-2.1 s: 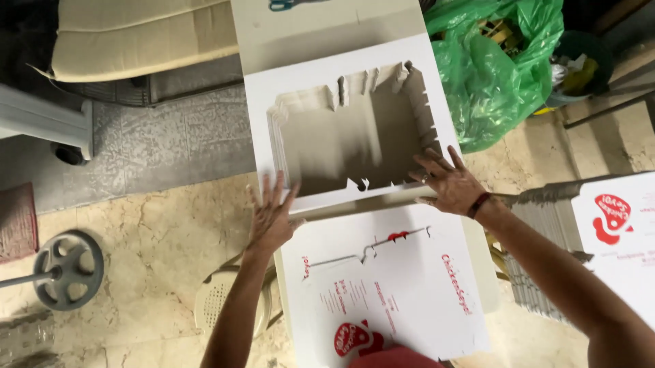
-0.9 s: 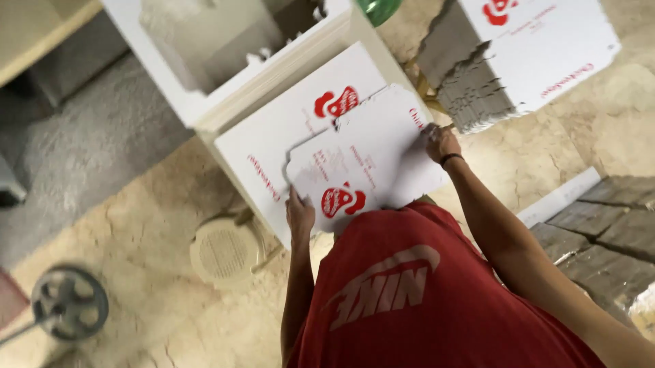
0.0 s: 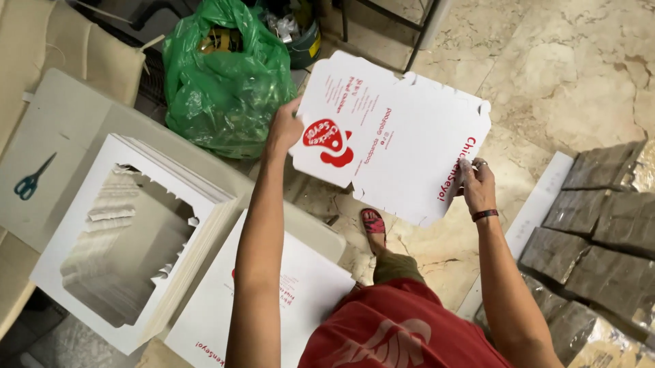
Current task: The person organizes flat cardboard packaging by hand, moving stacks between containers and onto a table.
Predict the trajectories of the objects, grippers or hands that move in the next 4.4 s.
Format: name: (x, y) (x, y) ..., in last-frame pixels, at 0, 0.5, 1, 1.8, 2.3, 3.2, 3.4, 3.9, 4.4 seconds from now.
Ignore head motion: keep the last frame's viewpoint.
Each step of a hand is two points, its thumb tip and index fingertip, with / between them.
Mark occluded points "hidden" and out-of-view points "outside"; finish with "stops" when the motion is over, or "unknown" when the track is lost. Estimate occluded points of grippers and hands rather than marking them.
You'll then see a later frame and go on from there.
rectangular printed white cardboard sheet: (287, 296) (287, 296) (287, 296) (270, 294) (266, 293) (263, 295) (258, 302) (250, 316) (273, 318)
left hand: (304, 126)/(312, 100) (326, 121)/(311, 113) (314, 124)/(289, 114) (196, 326)/(180, 323) (198, 319)/(182, 321) (192, 322)/(180, 320) (181, 332)/(174, 329) outside outside
right hand: (462, 161)/(461, 165) (448, 115)/(457, 110) (446, 107)/(464, 92) (353, 262)/(356, 254) (349, 264)/(354, 255) (345, 266)/(352, 257) (346, 266)/(352, 257) (344, 267)/(348, 259) (351, 290)/(361, 281)

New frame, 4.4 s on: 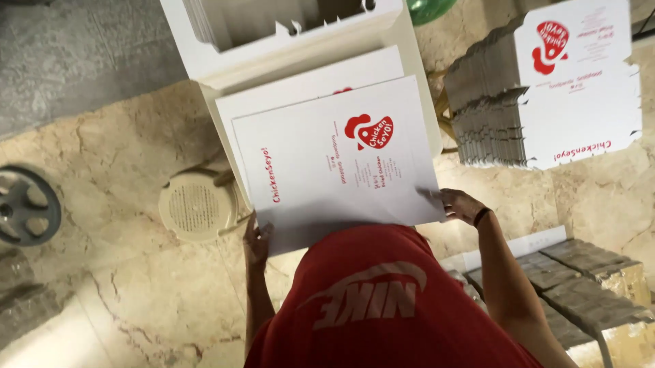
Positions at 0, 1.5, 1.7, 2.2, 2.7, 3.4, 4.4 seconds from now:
left hand: (271, 225)/(253, 210) (383, 167)/(387, 124) (382, 167)/(385, 127) (364, 175)/(363, 133) (340, 197)/(361, 174) (337, 207)/(360, 169) (314, 198)/(355, 173)
right hand: (431, 194)/(432, 194) (386, 106)/(405, 121) (378, 100)/(402, 111) (397, 99)/(398, 102) (408, 207)/(398, 217) (375, 215)/(375, 213) (350, 235)/(349, 225)

